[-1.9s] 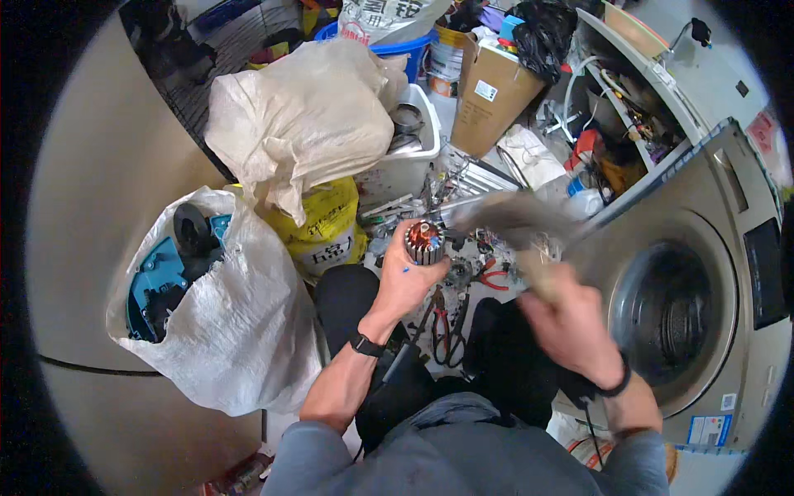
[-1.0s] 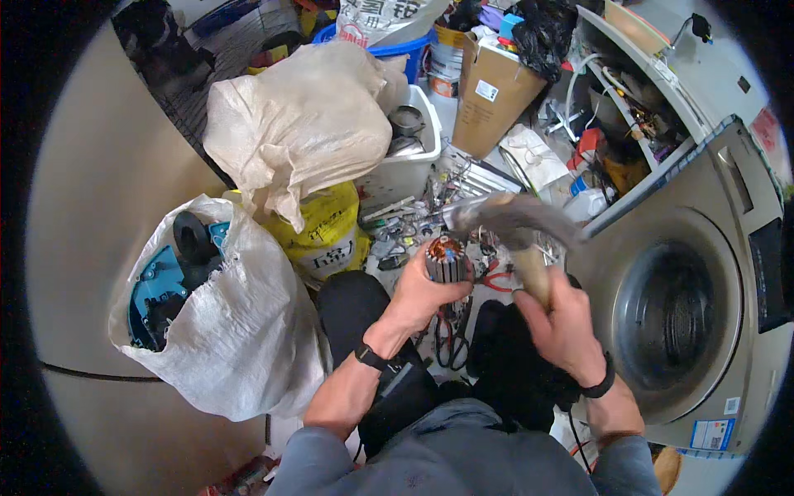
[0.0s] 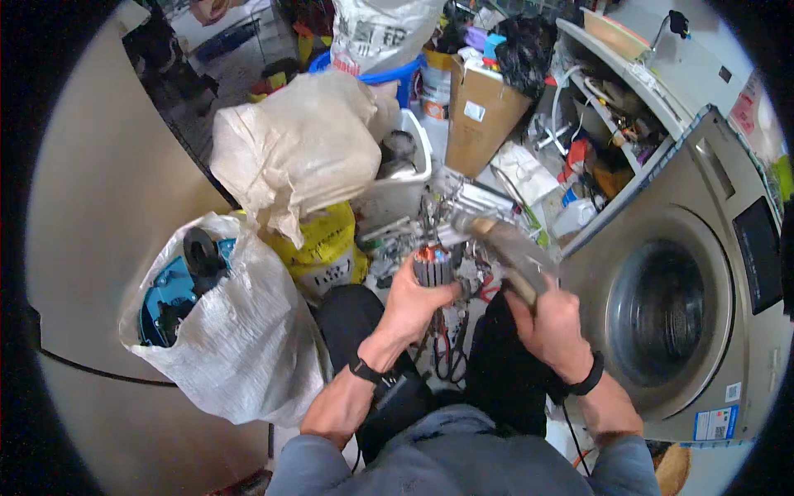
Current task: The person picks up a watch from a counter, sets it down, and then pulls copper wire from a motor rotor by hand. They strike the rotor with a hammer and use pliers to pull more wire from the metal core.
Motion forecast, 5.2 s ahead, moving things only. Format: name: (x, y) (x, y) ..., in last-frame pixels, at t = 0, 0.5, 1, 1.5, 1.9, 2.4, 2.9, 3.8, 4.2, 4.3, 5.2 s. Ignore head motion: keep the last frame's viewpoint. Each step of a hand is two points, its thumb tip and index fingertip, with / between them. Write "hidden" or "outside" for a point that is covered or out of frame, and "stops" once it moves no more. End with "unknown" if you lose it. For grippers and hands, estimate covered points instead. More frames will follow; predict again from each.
motor rotor with copper windings: (433, 267) (433, 268) (436, 267) (430, 262) (433, 259) (427, 262) (433, 265) (486, 295) (480, 300) (489, 311) (477, 313)
claw hammer with wooden handle: (524, 285) (527, 305) (547, 271) (571, 266) (521, 294) (567, 286) (531, 301) (598, 291) (610, 303) (556, 314) (608, 305)
left hand: (458, 290)/(445, 267) (463, 289)/(449, 260) (463, 286)/(444, 250) (454, 280)/(436, 246) (457, 274)/(438, 244) (450, 277)/(430, 244) (464, 283)/(444, 246) (500, 333)/(505, 291) (493, 336)/(503, 292) (494, 338)/(509, 287) (479, 350)/(500, 307)
right hand: (510, 303)/(521, 288) (511, 315)/(516, 295) (529, 294)/(546, 273) (533, 305)/(544, 281) (525, 322)/(540, 301) (542, 322)/(560, 303) (531, 331)/(544, 317) (567, 325)/(568, 311) (566, 333)/(570, 307) (550, 338)/(558, 314) (558, 338)/(566, 320)

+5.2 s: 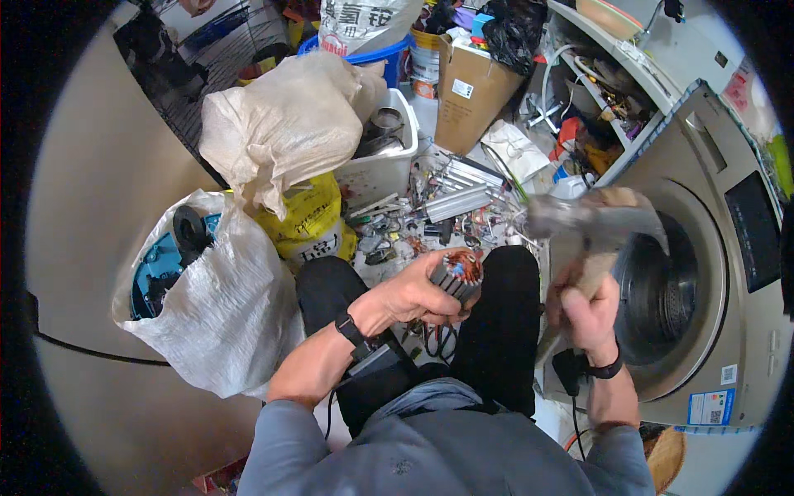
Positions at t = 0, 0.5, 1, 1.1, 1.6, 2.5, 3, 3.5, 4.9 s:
motor rotor with copper windings: (457, 277) (462, 282) (446, 259) (448, 259) (445, 257) (445, 263) (444, 257) (435, 261) (448, 236)
claw hammer with wooden handle: (593, 272) (523, 288) (572, 305) (514, 295) (537, 298) (536, 294) (544, 311) (533, 289) (535, 267)
left hand: (457, 314)/(481, 272) (471, 311)/(492, 268) (462, 284)/(462, 251) (464, 284)/(465, 257) (459, 279)/(458, 254) (462, 289)/(458, 262) (461, 284)/(456, 256) (455, 281)/(448, 251) (425, 211)/(442, 209)
right hand: (540, 304)/(549, 287) (516, 317)/(529, 291) (543, 310)/(552, 290) (527, 308)/(530, 295) (523, 313)/(532, 294) (527, 309)/(535, 296) (524, 309)/(534, 295) (523, 312)/(534, 291) (513, 288)/(529, 277)

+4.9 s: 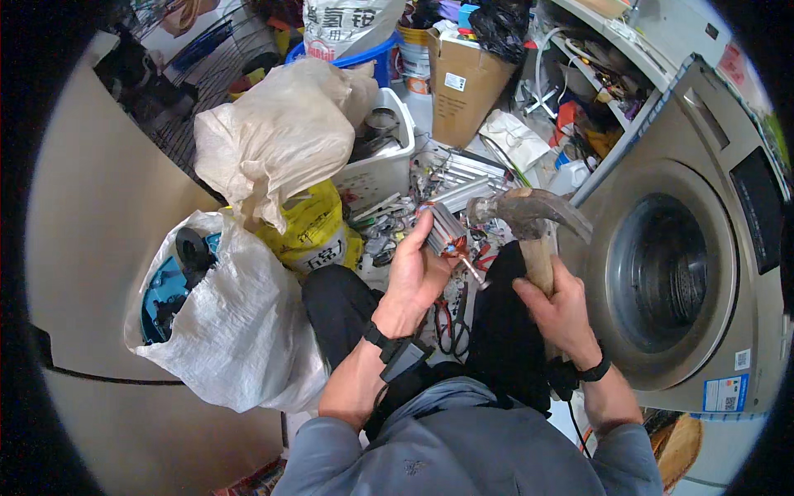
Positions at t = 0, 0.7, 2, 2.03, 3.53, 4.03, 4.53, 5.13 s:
motor rotor with copper windings: (447, 236) (489, 268) (406, 246) (407, 248) (399, 240) (394, 240) (404, 246) (408, 248)
claw hammer with wooden handle: (537, 260) (549, 214) (494, 258) (492, 259) (492, 258) (489, 258) (498, 270) (518, 272)
left hand: (421, 213)/(438, 209) (481, 278)/(491, 255) (381, 219)/(416, 223) (381, 219)/(417, 224) (381, 216)/(401, 225) (375, 213)/(400, 222) (382, 212)/(409, 225) (385, 214)/(416, 227)
right hand: (517, 285)/(532, 271) (532, 245)/(541, 229) (492, 289)/(504, 276) (491, 288)/(502, 274) (478, 282)/(490, 257) (485, 284)/(489, 255) (484, 289)/(484, 259) (496, 292)/(496, 264)

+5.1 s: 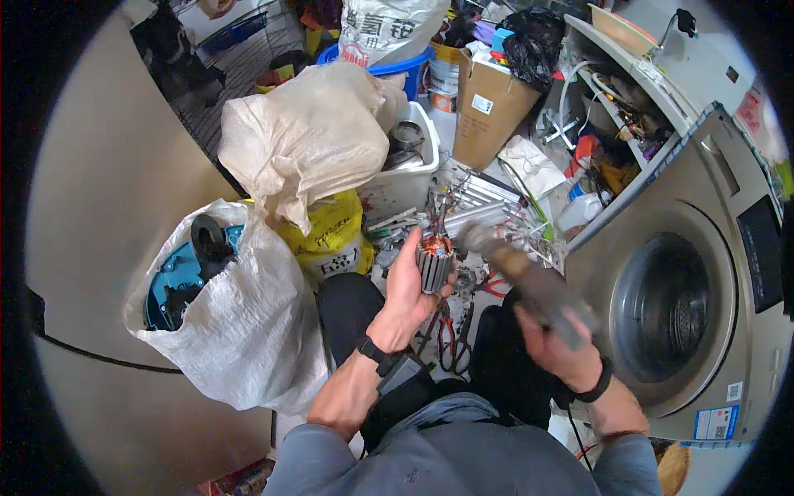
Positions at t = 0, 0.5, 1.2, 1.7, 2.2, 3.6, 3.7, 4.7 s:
motor rotor with copper windings: (434, 264) (408, 248) (415, 219) (418, 224) (432, 222) (392, 232) (393, 235) (401, 239)
claw hammer with wooden handle: (541, 298) (579, 280) (580, 331) (565, 322) (487, 259) (487, 259) (487, 259) hidden
red-handled long-nose pliers: (485, 285) (485, 285) (485, 285) (485, 285) (485, 285) (485, 285) (485, 278) (485, 248)
left hand: (415, 228)/(444, 244) (393, 217)/(414, 229) (413, 197)/(426, 210) (415, 203)/(431, 211) (427, 197)/(442, 211) (371, 212)/(396, 217) (369, 213)/(394, 218) (387, 216)/(410, 216)
right hand: (518, 314)/(523, 289) (560, 291)/(572, 288) (503, 388)/(505, 391) (494, 365)/(495, 368) (520, 397)/(521, 394) (493, 293)/(494, 286) (491, 294)/(492, 287) (495, 267)/(494, 270)

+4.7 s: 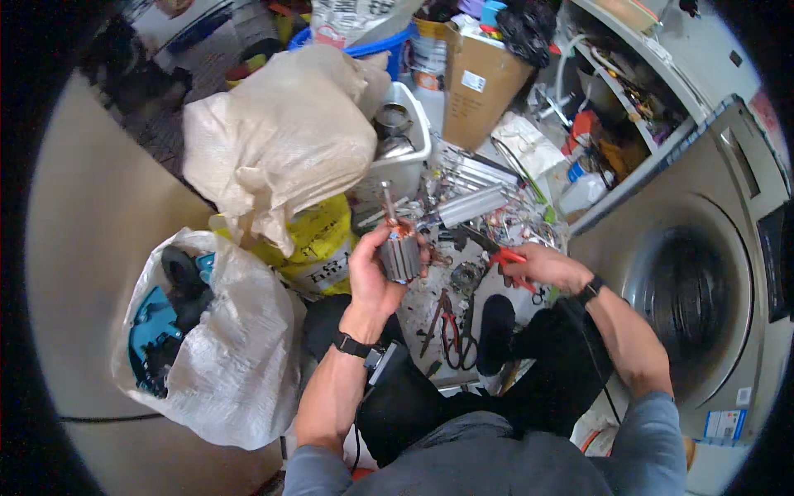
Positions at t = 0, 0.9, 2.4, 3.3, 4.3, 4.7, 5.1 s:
motor rotor with copper windings: (399, 252) (409, 218) (490, 258) (418, 224) stops
red-handled long-nose pliers: (495, 252) (489, 212) (532, 143) (490, 226) (494, 219) (485, 230) (483, 231)
left hand: (381, 227)/(408, 223) (433, 226)/(406, 188) (485, 273)/(493, 231) (451, 233)/(417, 199) (439, 230)/(412, 201) (436, 228)/(410, 196) (449, 238)/(417, 202)
right hand: (505, 269)/(504, 272) (513, 233)/(503, 204) (494, 204)/(490, 172) (512, 252)/(502, 221) (499, 252)/(500, 235) (511, 252)/(499, 220) (510, 250)/(500, 219)

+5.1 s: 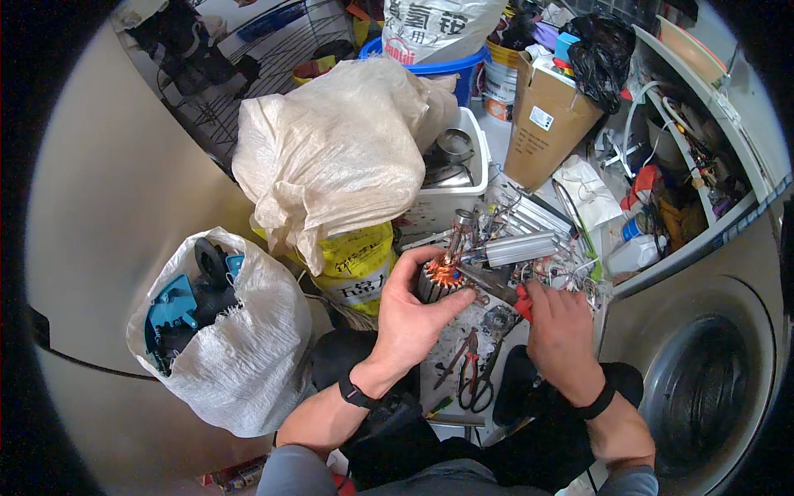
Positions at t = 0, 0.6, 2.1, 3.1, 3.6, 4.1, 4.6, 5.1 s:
red-handled long-nose pliers: (511, 295) (509, 308) (506, 308) (510, 310) (509, 312) (515, 314) stops
left hand: (474, 296)/(450, 252) (464, 295)/(454, 252) (445, 305)/(450, 247) (457, 296)/(432, 245) (449, 298)/(439, 257) (448, 295)/(437, 249) (444, 296)/(441, 253) (450, 297)/(445, 257)
right hand: (538, 315)/(534, 282) (513, 327)/(521, 315) (502, 330)/(506, 320) (527, 330)/(525, 307) (528, 334)/(524, 308) (535, 337)/(533, 310) (536, 343)/(535, 312) (537, 334)/(538, 308)

